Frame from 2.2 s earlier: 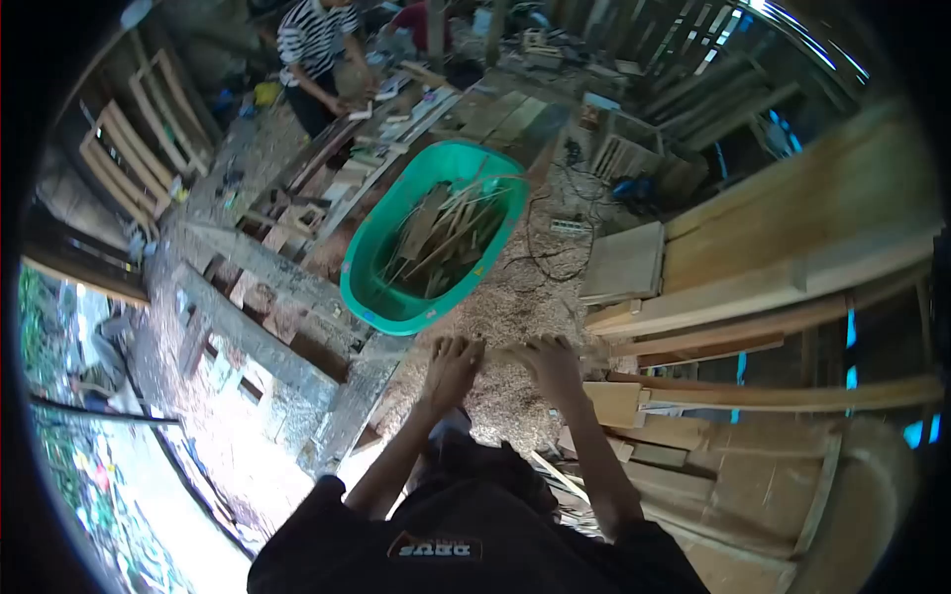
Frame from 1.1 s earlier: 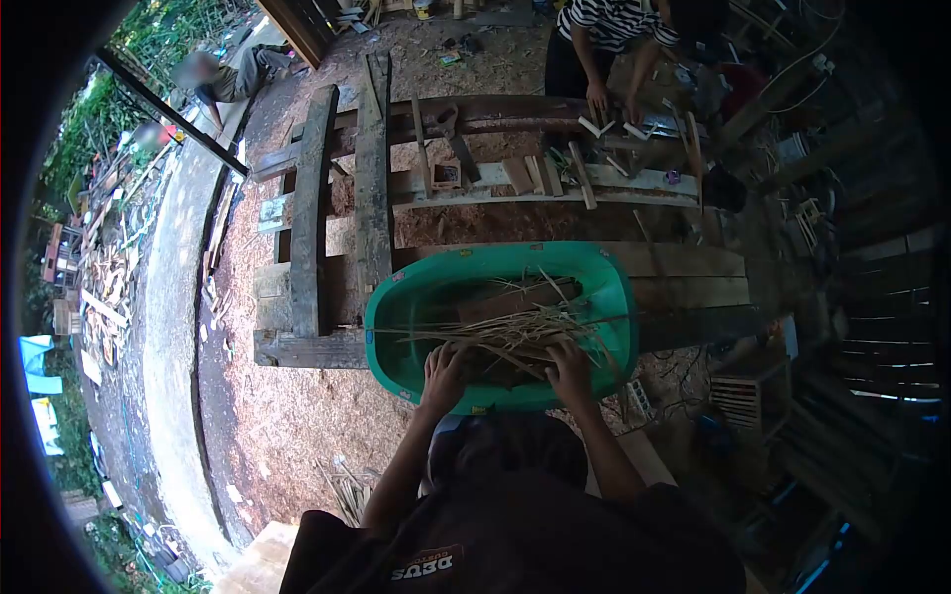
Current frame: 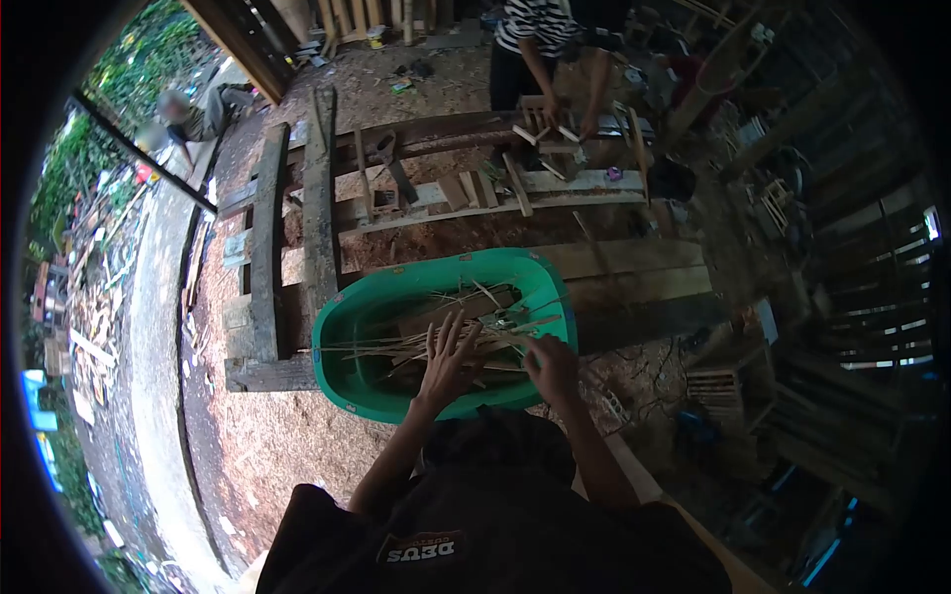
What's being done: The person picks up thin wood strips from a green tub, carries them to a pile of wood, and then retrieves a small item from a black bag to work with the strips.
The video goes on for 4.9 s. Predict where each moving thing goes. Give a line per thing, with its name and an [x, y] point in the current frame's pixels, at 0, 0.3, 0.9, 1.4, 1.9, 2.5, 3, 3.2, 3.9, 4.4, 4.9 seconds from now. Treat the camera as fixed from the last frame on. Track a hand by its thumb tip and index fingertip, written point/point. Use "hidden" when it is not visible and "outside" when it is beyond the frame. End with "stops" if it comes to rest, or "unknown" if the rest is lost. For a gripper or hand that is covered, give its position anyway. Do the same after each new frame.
bundle of thin wood strips: [464, 339] [435, 335] [428, 335] [434, 340] [427, 345] [428, 347] [433, 346] [426, 346] stops
left hand: [481, 361]/[477, 322] [433, 363]/[427, 337] [422, 355]/[419, 344] [434, 357]/[430, 353] [438, 354]/[425, 335] [398, 341]/[380, 334] [390, 345]/[382, 336] [416, 353]/[408, 339] [426, 381]/[428, 374] [417, 372]/[421, 364] [424, 358]/[428, 350]
right hand: [532, 353]/[528, 339] [458, 351]/[448, 337] [459, 342]/[459, 333] [467, 360]/[471, 350] [460, 366]/[461, 358] [451, 370]/[454, 367] [480, 364]/[482, 362] [465, 363]/[467, 361] [450, 372]/[449, 354] [430, 377]/[431, 363] [443, 383]/[448, 377]

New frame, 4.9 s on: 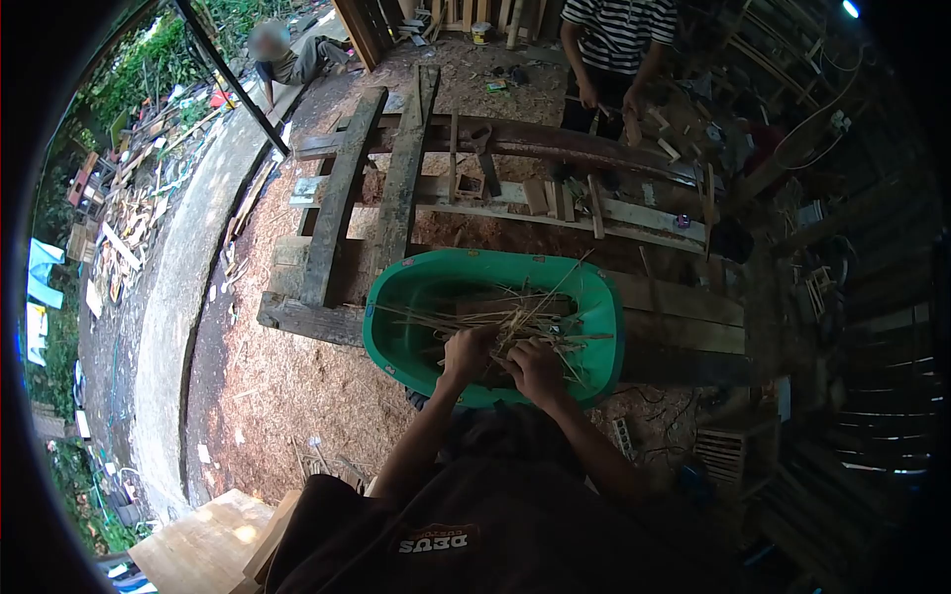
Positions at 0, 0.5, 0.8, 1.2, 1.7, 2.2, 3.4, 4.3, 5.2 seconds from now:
long straight wooden stick: [649, 278] [649, 278] [649, 278] [649, 278] [649, 278] [649, 278] [649, 278] [653, 306] [601, 293]
left hand: [488, 338]/[494, 332] [456, 323]/[459, 320] [445, 346]/[445, 326] [425, 354]/[409, 319] [480, 356]/[479, 324] [492, 345]/[493, 318] [563, 415]/[570, 397] [660, 365]/[664, 351] [580, 364]/[581, 346]
right hand: [504, 365]/[511, 361] [531, 361]/[538, 359] [528, 354]/[530, 352] [482, 350]/[481, 328] [542, 365]/[545, 345] [548, 331]/[547, 326] [605, 443]/[612, 431] [666, 355]/[673, 343] [624, 355]/[628, 341]

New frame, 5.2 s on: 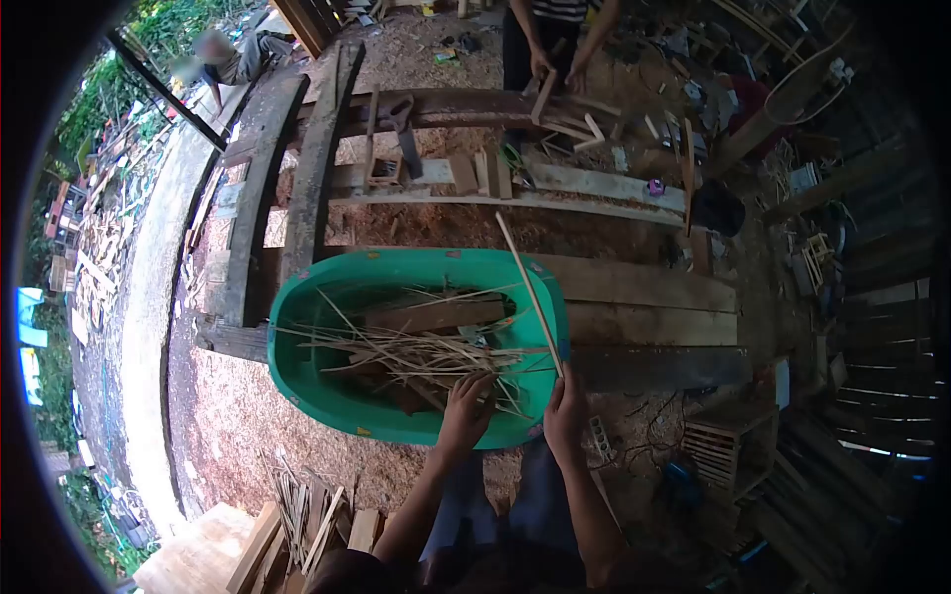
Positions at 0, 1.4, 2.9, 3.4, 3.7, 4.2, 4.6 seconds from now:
long straight wooden stick: [532, 294] [474, 205] [184, 529] [221, 564] [251, 562] [258, 557] hidden
left hand: [495, 397]/[495, 374] [382, 345]/[377, 324] [188, 528]/[190, 536] [217, 538]/[224, 545] [251, 545]/[256, 550] [264, 555]/[270, 560] [201, 541]/[201, 542]
right hand: [559, 383]/[565, 362] [477, 244]/[483, 226] [157, 526]/[159, 534] [207, 556]/[210, 560] [240, 560]/[245, 563] [260, 552]/[265, 555] [210, 546]/[214, 550]

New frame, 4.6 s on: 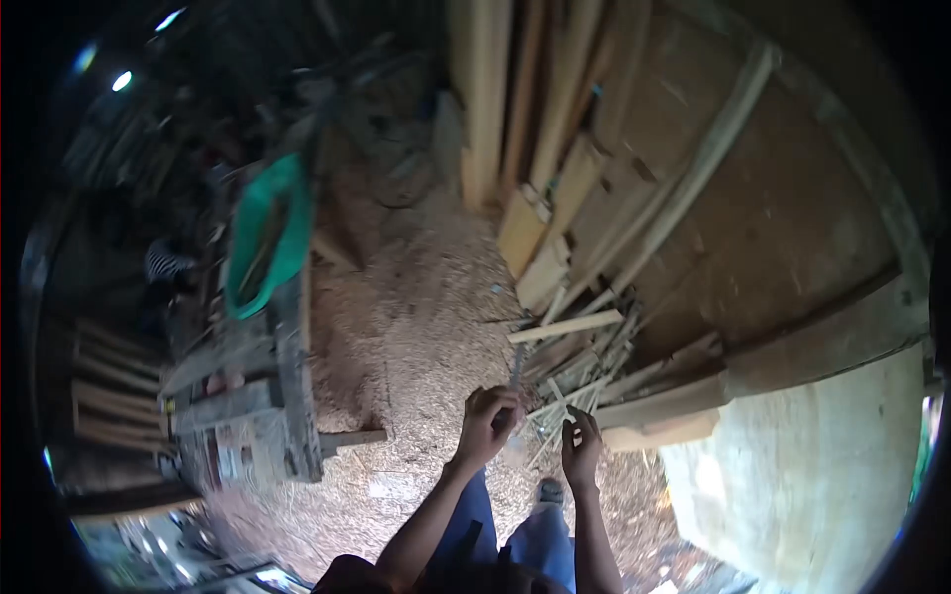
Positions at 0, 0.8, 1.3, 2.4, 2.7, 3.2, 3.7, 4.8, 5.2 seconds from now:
left hand: [518, 413]/[515, 409] [294, 574]/[290, 571] [217, 580]/[214, 574] [142, 499]/[143, 497] [135, 477]/[135, 475] [118, 433]/[118, 431] [108, 394]/[108, 393] [117, 336]/[119, 335] [120, 309]/[122, 308]
right hand: [568, 423]/[569, 409] [316, 567]/[313, 568] [209, 561]/[205, 560] [137, 483]/[135, 480] [129, 462]/[127, 459] [118, 421]/[118, 418] [107, 382]/[106, 380] [119, 328]/[121, 327] [123, 300]/[124, 299]

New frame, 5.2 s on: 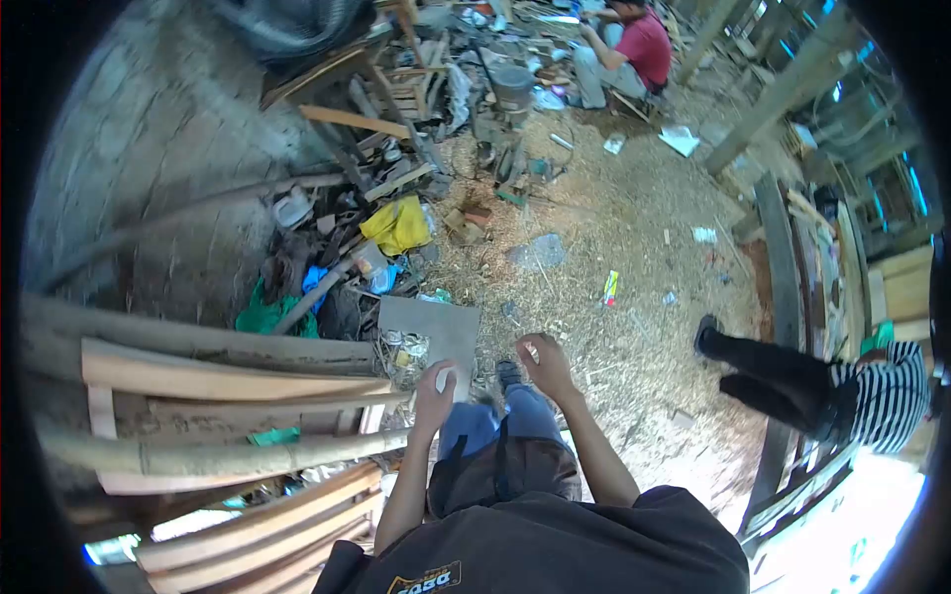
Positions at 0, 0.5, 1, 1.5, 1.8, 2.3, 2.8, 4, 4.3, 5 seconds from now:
handful of thin wood sticks: hidden hidden hidden hidden [607, 297] [599, 297] [609, 314] [581, 289] [575, 271] [546, 217]
left hand: [454, 374]/[451, 363] [518, 287]/[520, 284] [541, 241]/[545, 240] [559, 270]/[560, 265] [564, 274]/[570, 267] [585, 270]/[593, 264] [590, 281]/[598, 277] [566, 282]/[576, 274] [562, 262]/[572, 261] [528, 222]/[527, 209]
right hand: [519, 349]/[521, 343] [569, 329]/[573, 324] [586, 307]/[594, 300] [612, 288]/[621, 286] [595, 296]/[605, 296] [590, 296]/[594, 294] [610, 310]/[616, 306] [582, 296]/[585, 280] [588, 285]/[593, 272] [551, 214]/[551, 201]

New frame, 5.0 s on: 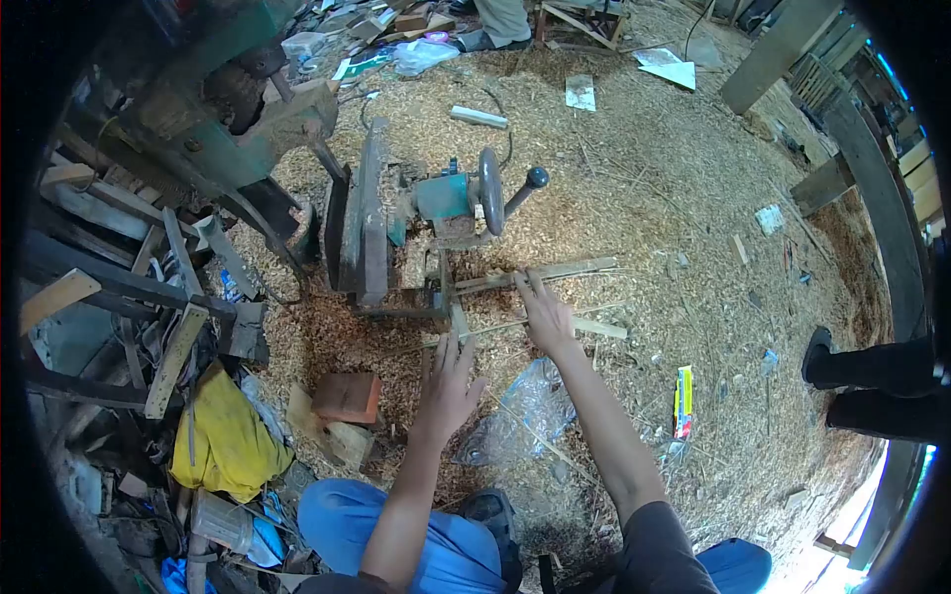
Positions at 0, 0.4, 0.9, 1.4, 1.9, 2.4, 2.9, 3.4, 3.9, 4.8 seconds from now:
handful of thin wood sticks: [520, 324] [569, 368] [585, 407] [651, 410] [651, 464] [686, 480] [636, 487] [612, 484] [658, 449] [628, 450]
flat weathered wood slat: [535, 275] [576, 316] [587, 335] [649, 379] hidden hidden hidden hidden hidden hidden
left hand: [485, 376]/[470, 337] [500, 367]/[483, 337] [513, 365]/[482, 343] [593, 388]/[589, 357] [632, 436]/[625, 409] [691, 420]/[697, 389] [594, 468]/[626, 448] [570, 462]/[597, 437] [593, 455]/[616, 425] [564, 458]/[566, 399]
right hand: [531, 311]/[519, 276] [536, 358]/[529, 345] [558, 396]/[550, 381] [627, 403]/[625, 393] [663, 468]/[662, 458] [673, 475]/[698, 442] [624, 485]/[650, 445] [601, 484]/[605, 460] [652, 444]/[656, 427] [641, 458]/[634, 445]

